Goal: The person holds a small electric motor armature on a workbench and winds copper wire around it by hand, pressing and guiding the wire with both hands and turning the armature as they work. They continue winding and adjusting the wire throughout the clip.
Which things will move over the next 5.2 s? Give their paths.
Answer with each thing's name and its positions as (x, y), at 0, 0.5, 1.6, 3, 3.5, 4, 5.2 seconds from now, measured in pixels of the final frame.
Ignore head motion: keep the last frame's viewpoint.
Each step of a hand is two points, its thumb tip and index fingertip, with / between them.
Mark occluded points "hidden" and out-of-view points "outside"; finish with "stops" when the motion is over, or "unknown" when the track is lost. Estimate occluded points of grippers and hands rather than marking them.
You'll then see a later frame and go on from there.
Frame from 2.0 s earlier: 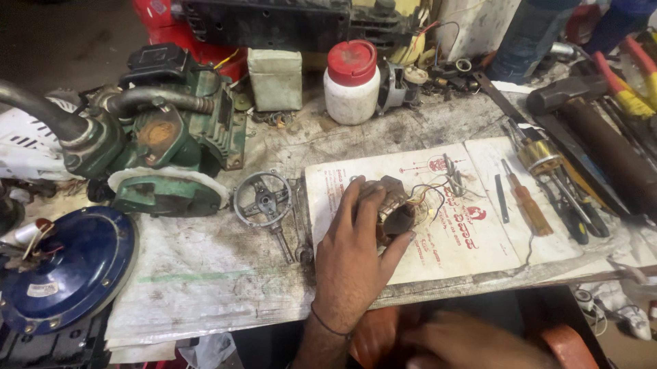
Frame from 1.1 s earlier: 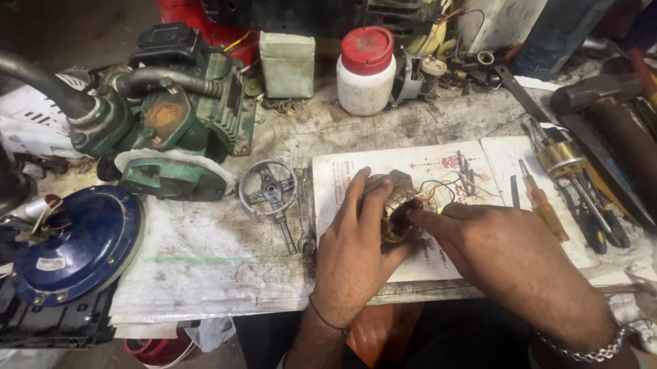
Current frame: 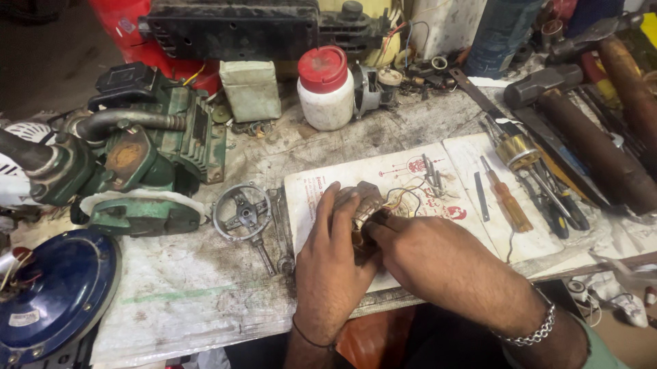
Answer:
left hand: (381, 255)/(352, 197) (382, 255)/(352, 195) (365, 252)/(357, 199) (365, 257)/(360, 199) (374, 257)/(361, 200) (381, 257)/(363, 199) (375, 258)/(364, 201)
right hand: (391, 256)/(381, 237) (390, 256)/(382, 239) (386, 258)/(387, 251) (389, 257)/(388, 251) (396, 258)/(383, 241) (401, 258)/(385, 242) (398, 260)/(389, 246)

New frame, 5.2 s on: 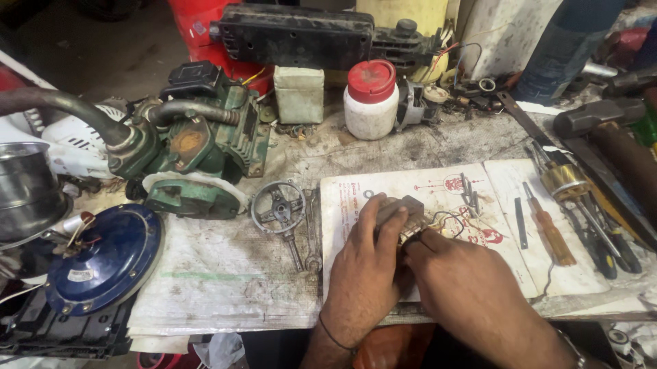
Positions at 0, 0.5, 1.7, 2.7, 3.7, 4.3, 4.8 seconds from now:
left hand: (404, 268)/(400, 210) (407, 265)/(399, 208) (410, 266)/(405, 204) (410, 275)/(403, 199) (413, 271)/(406, 200) (415, 270)/(416, 207) (413, 278)/(412, 212)
right hand: (427, 274)/(419, 259) (439, 277)/(416, 248) (436, 275)/(418, 247) (431, 273)/(414, 248) (435, 272)/(415, 246) (437, 270)/(419, 247) (433, 274)/(419, 257)

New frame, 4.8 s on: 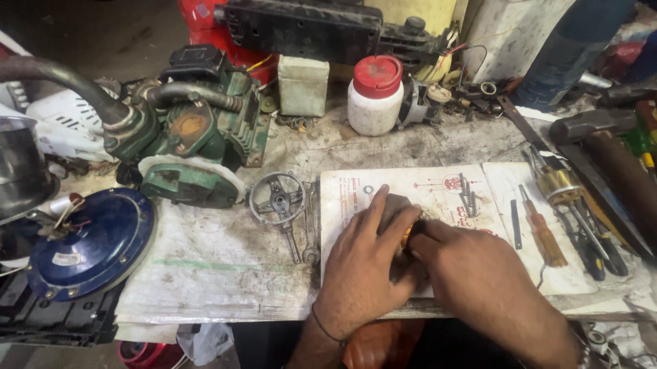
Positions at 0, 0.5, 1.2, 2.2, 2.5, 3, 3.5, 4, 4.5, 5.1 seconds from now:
small motor stator with copper windings and lead wires: (402, 230) (402, 229) (404, 228) (407, 230) (406, 230) (408, 229) (413, 235) stops
left hand: (413, 273)/(416, 207) (404, 272)/(417, 212) (387, 268)/(420, 214) (407, 266)/(424, 214) (401, 265)/(424, 216) (401, 261)/(414, 208) (407, 266)/(418, 211) (419, 269)/(421, 206) (417, 275)/(417, 206) (423, 273)/(419, 204)
right hand: (432, 270)/(419, 253) (436, 272)/(415, 250) (441, 277)/(419, 249) (438, 275)/(420, 251) (440, 278)/(420, 254) (438, 273)/(419, 249) (445, 275)/(429, 255) (443, 273)/(424, 246) (447, 278)/(433, 257) (440, 274)/(428, 254)

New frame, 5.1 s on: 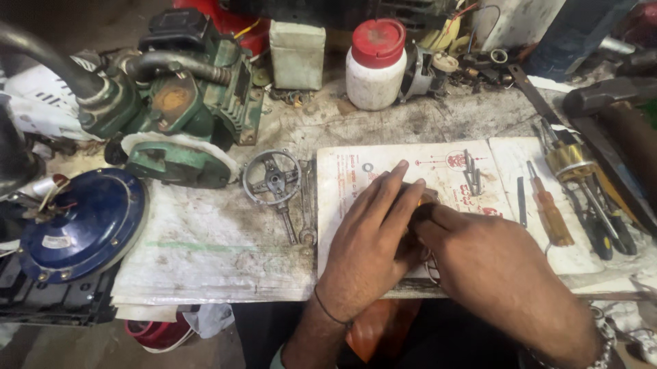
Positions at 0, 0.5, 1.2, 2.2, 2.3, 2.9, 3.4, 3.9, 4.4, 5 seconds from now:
left hand: (423, 254)/(420, 183) (412, 252)/(416, 184) (413, 253)/(413, 188) (417, 256)/(417, 192) (413, 251)/(423, 194) (399, 245)/(422, 192) (385, 239)/(412, 187) (390, 243)/(410, 186) (391, 247)/(414, 186) (385, 240)/(414, 186)
right hand: (440, 255)/(428, 235) (442, 260)/(425, 237) (449, 261)/(436, 241) (453, 258)/(430, 239) (451, 259)/(432, 241) (456, 252)/(432, 227) (448, 264)/(428, 238) (443, 259)/(423, 232) stops

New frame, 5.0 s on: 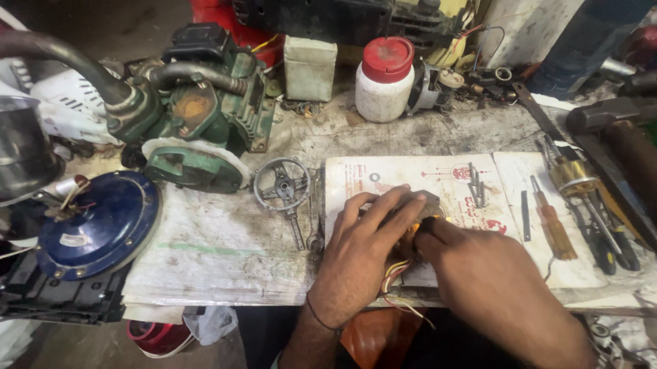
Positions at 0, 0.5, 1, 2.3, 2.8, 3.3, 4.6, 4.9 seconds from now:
left hand: (392, 248)/(421, 196) (395, 250)/(420, 197) (395, 244)/(419, 195) (411, 267)/(426, 197) (403, 262)/(428, 203) (409, 268)/(423, 205) (415, 273)/(424, 203) (416, 275)/(424, 202)

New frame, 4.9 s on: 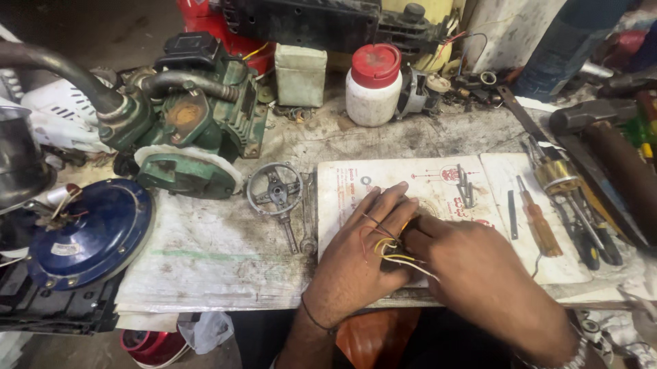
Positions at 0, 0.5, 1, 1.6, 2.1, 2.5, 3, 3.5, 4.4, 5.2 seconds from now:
left hand: (407, 275)/(413, 203) (408, 272)/(411, 201) (407, 273)/(405, 201) (406, 272)/(405, 201) (411, 274)/(408, 204) (404, 269)/(410, 202) (402, 268)/(411, 204) (401, 264)/(396, 201) (400, 264)/(395, 204) (389, 269)/(403, 210)
right hand: (437, 269)/(413, 243) (437, 271)/(411, 247) (435, 275)/(417, 254) (441, 272)/(420, 250) (429, 266)/(414, 246) (433, 264)/(417, 250) (434, 269)/(410, 249) (429, 267)/(410, 246) (431, 269)/(422, 254) (421, 267)/(408, 253)

